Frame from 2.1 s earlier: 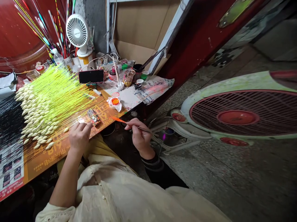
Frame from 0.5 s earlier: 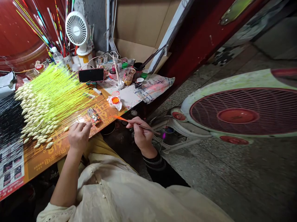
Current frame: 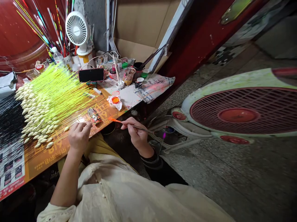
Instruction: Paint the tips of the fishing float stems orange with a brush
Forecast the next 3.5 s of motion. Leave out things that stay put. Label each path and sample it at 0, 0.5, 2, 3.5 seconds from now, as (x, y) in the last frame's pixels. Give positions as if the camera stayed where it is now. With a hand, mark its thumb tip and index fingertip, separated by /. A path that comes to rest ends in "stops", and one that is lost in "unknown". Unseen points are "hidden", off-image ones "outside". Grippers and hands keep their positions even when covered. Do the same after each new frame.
left hand: (90, 125)/(92, 125) (90, 126)/(92, 125) (88, 127)/(91, 126) (83, 122)/(84, 122)

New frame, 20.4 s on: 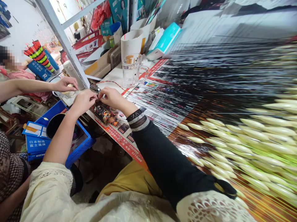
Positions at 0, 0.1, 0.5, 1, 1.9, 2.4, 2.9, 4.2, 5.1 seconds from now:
left hand: (94, 99)/(97, 100) (94, 99)/(97, 100) (100, 99)/(98, 105) (95, 98)/(95, 100) (95, 98)/(96, 99) (98, 98)/(94, 99) (98, 100)/(97, 102) (95, 99)/(94, 104) (93, 101)/(93, 102)

